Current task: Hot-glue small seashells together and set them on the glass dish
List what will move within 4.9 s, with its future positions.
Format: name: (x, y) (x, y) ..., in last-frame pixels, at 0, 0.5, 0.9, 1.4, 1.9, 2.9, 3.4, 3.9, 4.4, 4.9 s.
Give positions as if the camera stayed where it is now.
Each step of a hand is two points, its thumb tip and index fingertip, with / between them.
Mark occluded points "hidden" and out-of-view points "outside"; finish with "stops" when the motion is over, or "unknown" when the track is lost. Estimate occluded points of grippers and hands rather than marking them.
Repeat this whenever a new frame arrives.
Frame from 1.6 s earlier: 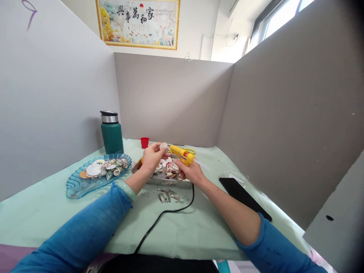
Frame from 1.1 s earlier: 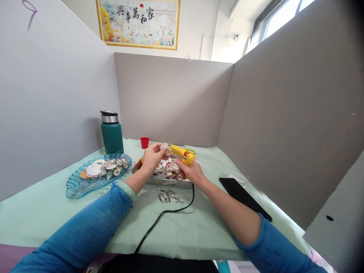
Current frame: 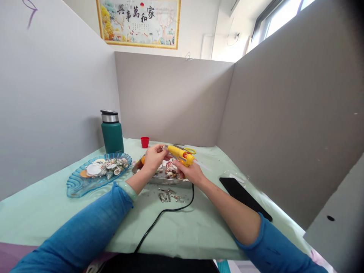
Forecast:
yellow hot glue gun: (182, 155) (189, 150) (191, 150) (193, 150) stops
white seashell piece: (165, 149) (171, 150) (174, 153) (177, 153) stops
left hand: (170, 149)/(168, 148) (177, 152)/(173, 151) (180, 154)/(177, 154) (181, 155)/(180, 154) (176, 153)/(178, 153) (178, 153)/(178, 154) (180, 154)/(179, 155) (181, 154)/(179, 156) stops
right hand: (174, 160)/(179, 170) (179, 157)/(180, 159) (181, 155)/(181, 159) (183, 155)/(183, 158) stops

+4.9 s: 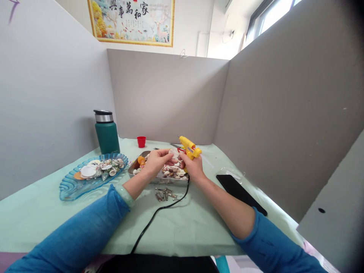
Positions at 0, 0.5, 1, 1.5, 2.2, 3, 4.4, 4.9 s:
left hand: (177, 155)/(176, 155) (172, 154)/(172, 153) (171, 155)/(172, 152) (173, 156)/(174, 154) (174, 153)/(173, 154) (175, 154)/(175, 154) (170, 152)/(169, 153) (169, 153)/(169, 152)

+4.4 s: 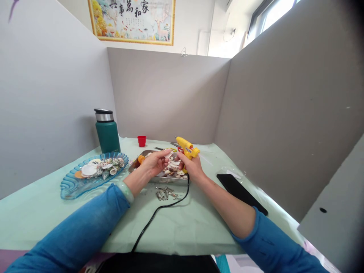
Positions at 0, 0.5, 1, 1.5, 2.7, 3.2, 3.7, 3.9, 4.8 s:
yellow hot glue gun: (188, 149) (188, 149) (188, 149) (187, 149) (181, 152) stops
white seashell piece: (168, 154) (169, 153) (169, 153) (167, 154) (160, 145) stops
left hand: (170, 151)/(170, 152) (169, 152)/(169, 151) (171, 150)/(171, 149) (172, 150)/(170, 152) (165, 145)/(165, 147) (165, 144)/(162, 149) (164, 143)/(163, 145) (164, 142)/(163, 144) (165, 144)/(164, 145)
right hand: (178, 153)/(179, 154) (178, 152)/(180, 154) (178, 153)/(179, 154) (177, 154)/(177, 156) (172, 159)/(174, 165) stops

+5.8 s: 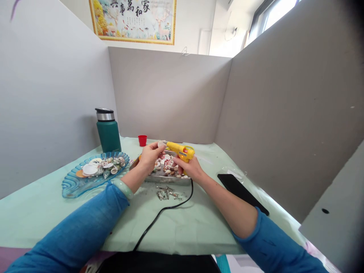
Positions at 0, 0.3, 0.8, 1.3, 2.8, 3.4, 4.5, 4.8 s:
yellow hot glue gun: (183, 152) (182, 152) (182, 152) (182, 152) (190, 148) stops
white seashell piece: (162, 145) (162, 146) (163, 146) (163, 146) (166, 146) (163, 150) (107, 162) (107, 162)
left hand: (168, 146)/(166, 146) (169, 147)/(167, 147) (170, 146)/(168, 148) (169, 146)/(167, 150) (171, 146)/(170, 144) (167, 149)/(165, 153) (159, 160)/(161, 160) (165, 177)/(168, 178)
right hand: (173, 159)/(175, 163) (173, 159)/(174, 164) (173, 158)/(175, 162) (173, 159)/(175, 164) (180, 151)/(181, 154) stops

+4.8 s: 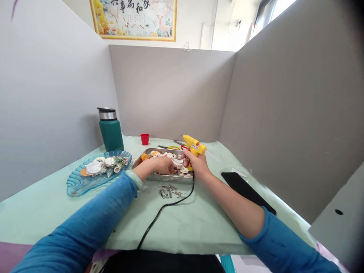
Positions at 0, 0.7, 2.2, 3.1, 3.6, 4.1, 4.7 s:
small seashell: hidden hidden hidden hidden hidden (167, 157) (177, 159)
left hand: (168, 176)/(171, 176) (159, 172)/(162, 171) (174, 167)/(176, 169) (158, 161)/(163, 161) (161, 166)/(161, 167) (168, 159)/(168, 160) (179, 158)/(178, 159)
right hand: (184, 149)/(185, 152) (183, 150)/(185, 153) (182, 151)/(184, 154) (182, 151)/(184, 154) (182, 151)/(184, 154) (182, 151)/(184, 154) (179, 155)/(180, 153)

